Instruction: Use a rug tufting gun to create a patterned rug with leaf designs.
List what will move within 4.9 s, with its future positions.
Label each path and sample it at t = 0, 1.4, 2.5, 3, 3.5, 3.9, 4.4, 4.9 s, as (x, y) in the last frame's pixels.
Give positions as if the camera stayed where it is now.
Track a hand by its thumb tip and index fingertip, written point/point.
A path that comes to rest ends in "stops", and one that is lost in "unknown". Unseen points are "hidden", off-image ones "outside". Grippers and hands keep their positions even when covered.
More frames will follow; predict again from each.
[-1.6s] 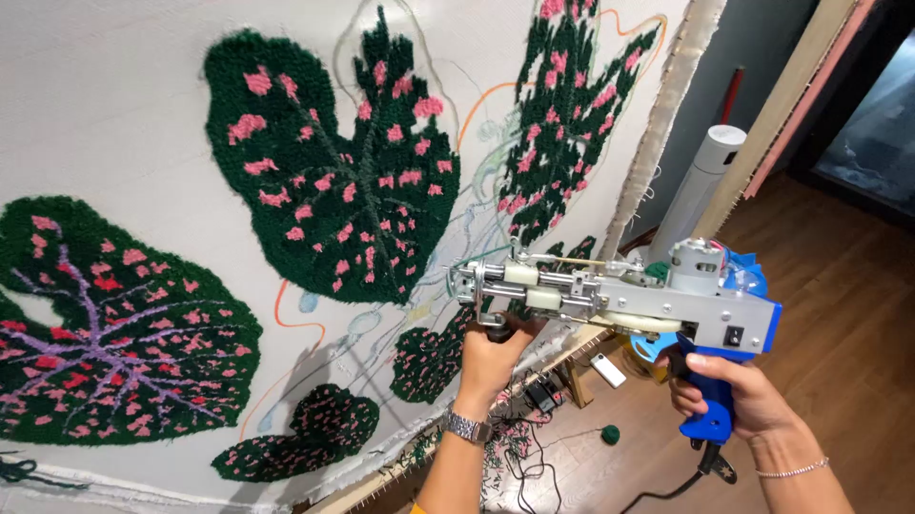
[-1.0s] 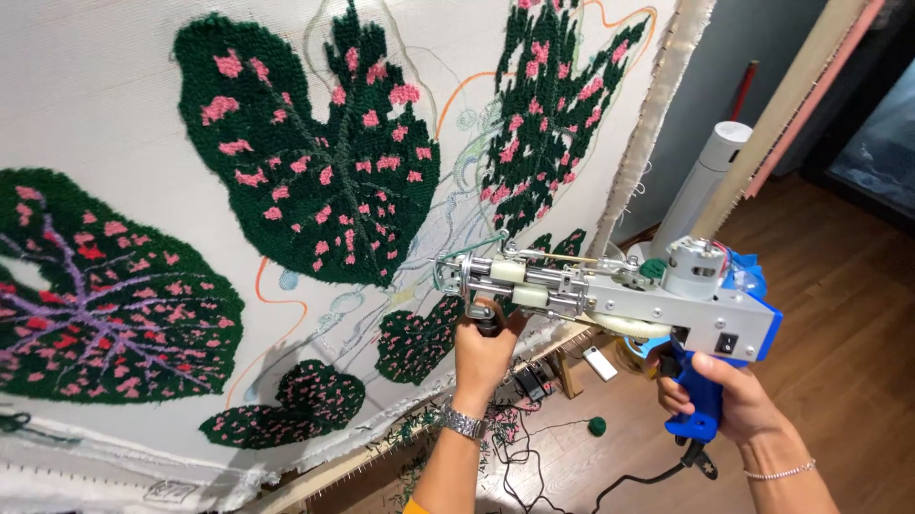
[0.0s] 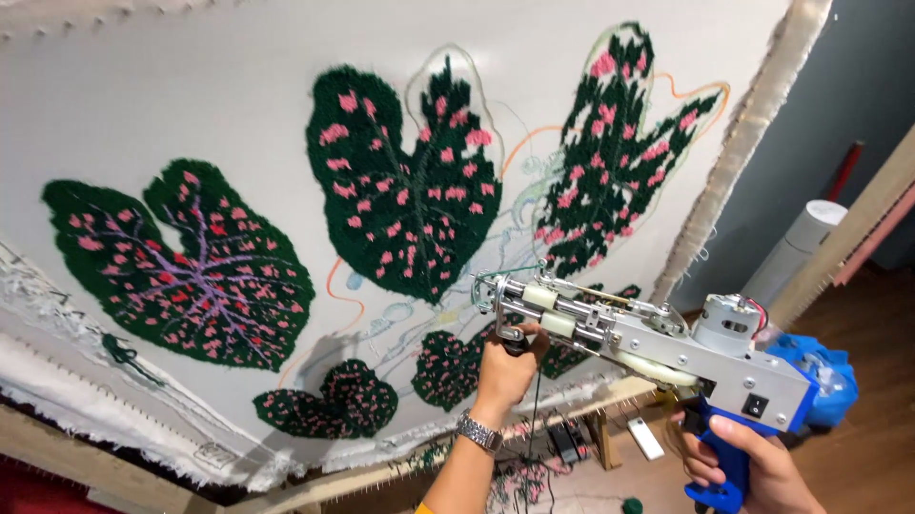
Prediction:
silver and blue tufting gun: (672, 354) (591, 207) (521, 216) (502, 218) (502, 213) (514, 213) (510, 208) (519, 204)
left hand: (545, 339)/(543, 335) (485, 209)/(481, 216) (440, 194)/(443, 195) (451, 185)/(454, 194) (445, 170)/(448, 175) (454, 170)/(449, 198) (445, 157)/(448, 175) (437, 155)/(439, 174)
right hand: (717, 424)/(677, 421) (609, 269)/(589, 275) (474, 276)/(475, 278) (502, 298)/(511, 281) (510, 292)/(512, 275) (512, 287)/(521, 266) (523, 292)/(534, 266) (504, 282)/(507, 264)

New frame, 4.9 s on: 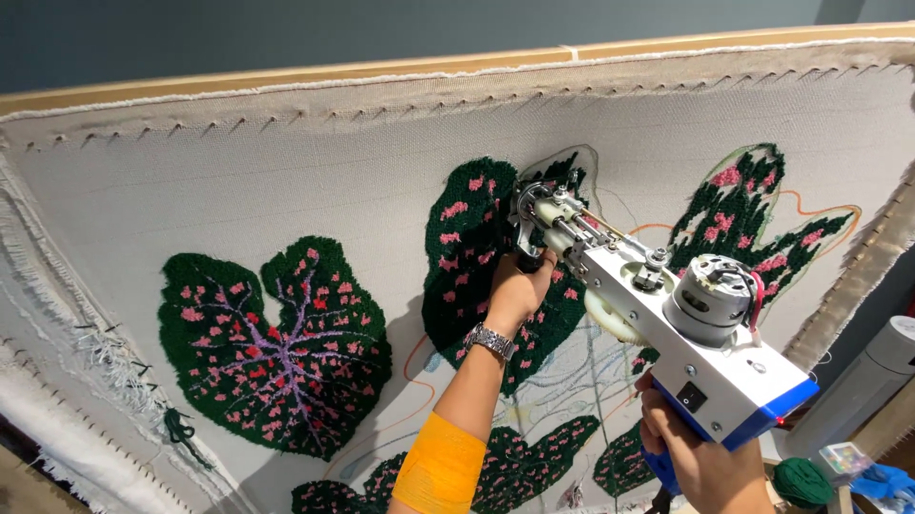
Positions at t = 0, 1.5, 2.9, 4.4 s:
silver and blue tufting gun: (655, 317) (801, 323) (789, 351) (698, 312)
left hand: (554, 252)/(548, 268) (655, 309)/(658, 310) (600, 343)/(599, 292) (586, 272)/(591, 281)
right hand: (651, 410)/(651, 388) (852, 463)/(798, 410) (834, 467)/(786, 427) (697, 396)/(687, 385)

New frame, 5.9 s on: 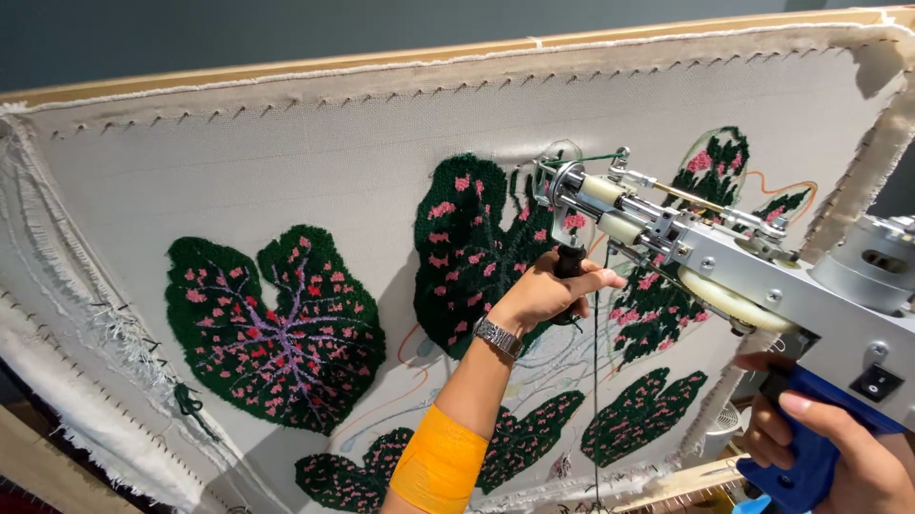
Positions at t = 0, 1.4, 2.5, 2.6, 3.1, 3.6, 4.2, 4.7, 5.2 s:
silver and blue tufting gun: (743, 278) (650, 279) (700, 264) (725, 267) (750, 272) (724, 294) (666, 289) (665, 278) (687, 260)
left hand: (607, 275)/(617, 283) (554, 242)/(561, 262) (570, 229)/(582, 231) (586, 245)/(595, 244) (615, 271)/(622, 276) (604, 299)/(596, 308) (572, 256)/(578, 264) (566, 245)/(571, 260) (572, 220)/(584, 236)
right hand: (794, 400)/(747, 369) (642, 347)/(636, 338) (698, 341)/(670, 325) (724, 353)/(689, 329) (796, 396)/(754, 364) (757, 392)/(725, 370) (658, 359)/(645, 342) (652, 343)/(642, 339) (675, 333)/(661, 327)

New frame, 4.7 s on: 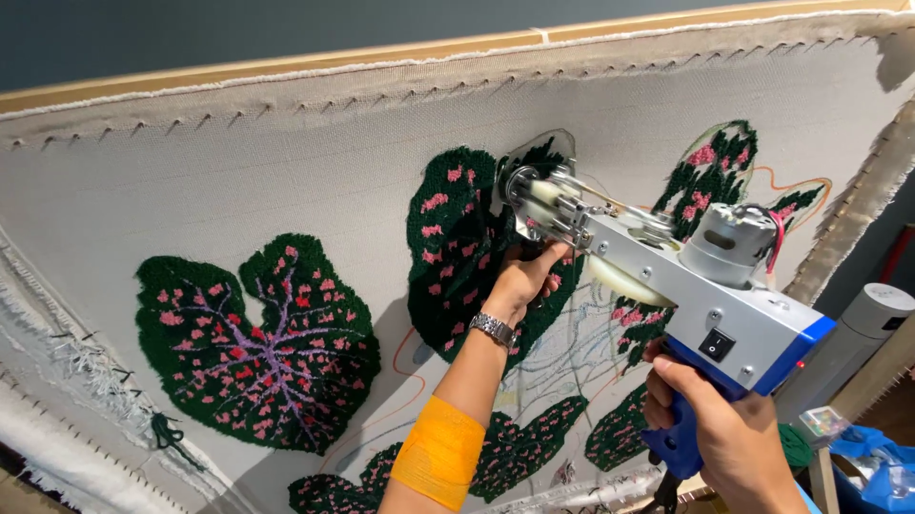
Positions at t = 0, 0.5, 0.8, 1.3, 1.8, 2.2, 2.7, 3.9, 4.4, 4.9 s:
silver and blue tufting gun: (672, 286) (697, 267) (705, 267) (772, 280) (711, 325) (518, 392) (499, 423) (525, 408) (616, 405) (704, 436)
left hand: (562, 248)/(568, 264) (569, 223)/(581, 239) (573, 226)/(583, 238) (614, 265)/(629, 267) (542, 329)/(553, 332) (421, 429)/(422, 444) (405, 463)/(397, 459) (436, 457)/(429, 455) (500, 413)/(502, 403) (566, 409)/(572, 419)
right hand: (664, 363)/(651, 356) (688, 350)/(671, 342) (692, 350)/(675, 344) (807, 403)/(758, 370) (902, 417)/(746, 354) (571, 229)/(568, 215) (528, 210)/(536, 207) (594, 325)/(566, 341) (774, 449)/(685, 422) (743, 506)/(735, 498)

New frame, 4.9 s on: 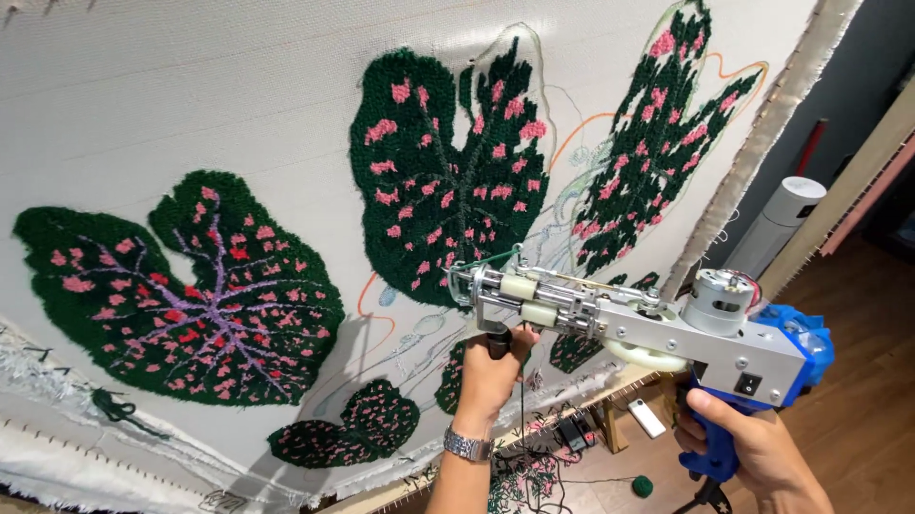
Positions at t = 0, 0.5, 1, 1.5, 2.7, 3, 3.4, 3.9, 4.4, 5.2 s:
silver and blue tufting gun: (661, 336) (699, 340) (713, 248) (719, 207) (646, 203) (656, 192) (649, 183) (668, 155) (699, 151) (776, 185)
left hand: (529, 330)/(535, 339) (557, 346)/(557, 349) (568, 238)/(560, 228) (577, 206)/(562, 193) (528, 170)/(529, 175) (534, 162)/(530, 168) (524, 150)/(530, 147) (531, 120)/(528, 138) (544, 129)/(541, 126) (618, 195)/(606, 203)
right hand: (696, 393)/(689, 387) (728, 402)/(711, 399) (744, 325)/(720, 323) (752, 284)/(723, 292) (641, 268)/(648, 263) (650, 257)/(642, 260) (644, 247)/(634, 257) (664, 230)/(645, 245) (703, 228)/(669, 242) (818, 294)/(757, 287)

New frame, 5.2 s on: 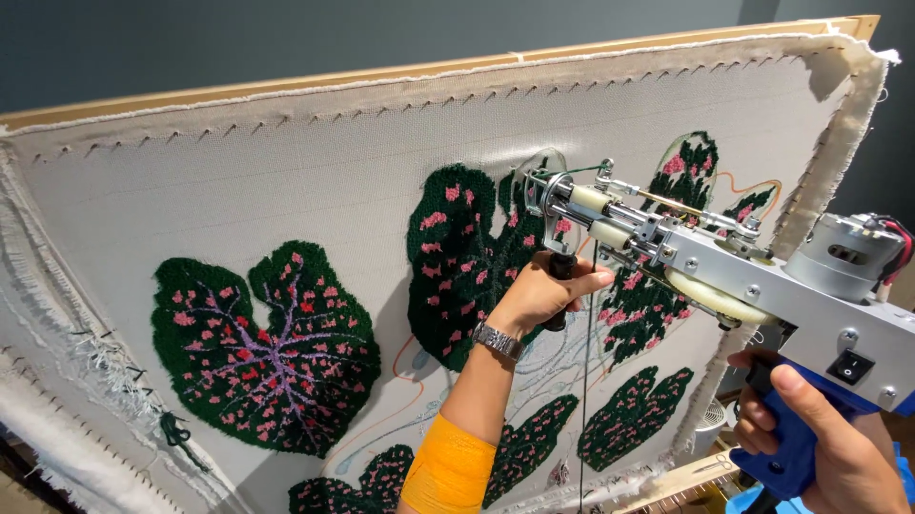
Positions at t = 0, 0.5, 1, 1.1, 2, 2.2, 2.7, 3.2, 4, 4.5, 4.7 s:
silver and blue tufting gun: (736, 278) (712, 297) (700, 292) (693, 291) (648, 277) (644, 279) (652, 271) (661, 260) (693, 244) (750, 262) (757, 272)
left hand: (609, 278)/(602, 284) (591, 296)/(595, 307) (587, 287)/(587, 297) (583, 281)/(584, 294) (552, 257)/(559, 266) (549, 252)/(547, 280) (551, 242)/(550, 246) (547, 244)/(558, 239) (572, 222)/(573, 226) (612, 245)/(624, 252) (621, 262)/(625, 266)
right hand: (780, 372)/(737, 365) (751, 373)/(721, 376) (724, 361)/(699, 366) (709, 356)/(687, 361) (638, 327)/(626, 337) (633, 325)/(623, 329) (645, 324)/(632, 332) (648, 313)/(636, 326) (691, 308)/(666, 316) (790, 361)/(744, 352) (803, 372)/(750, 360)

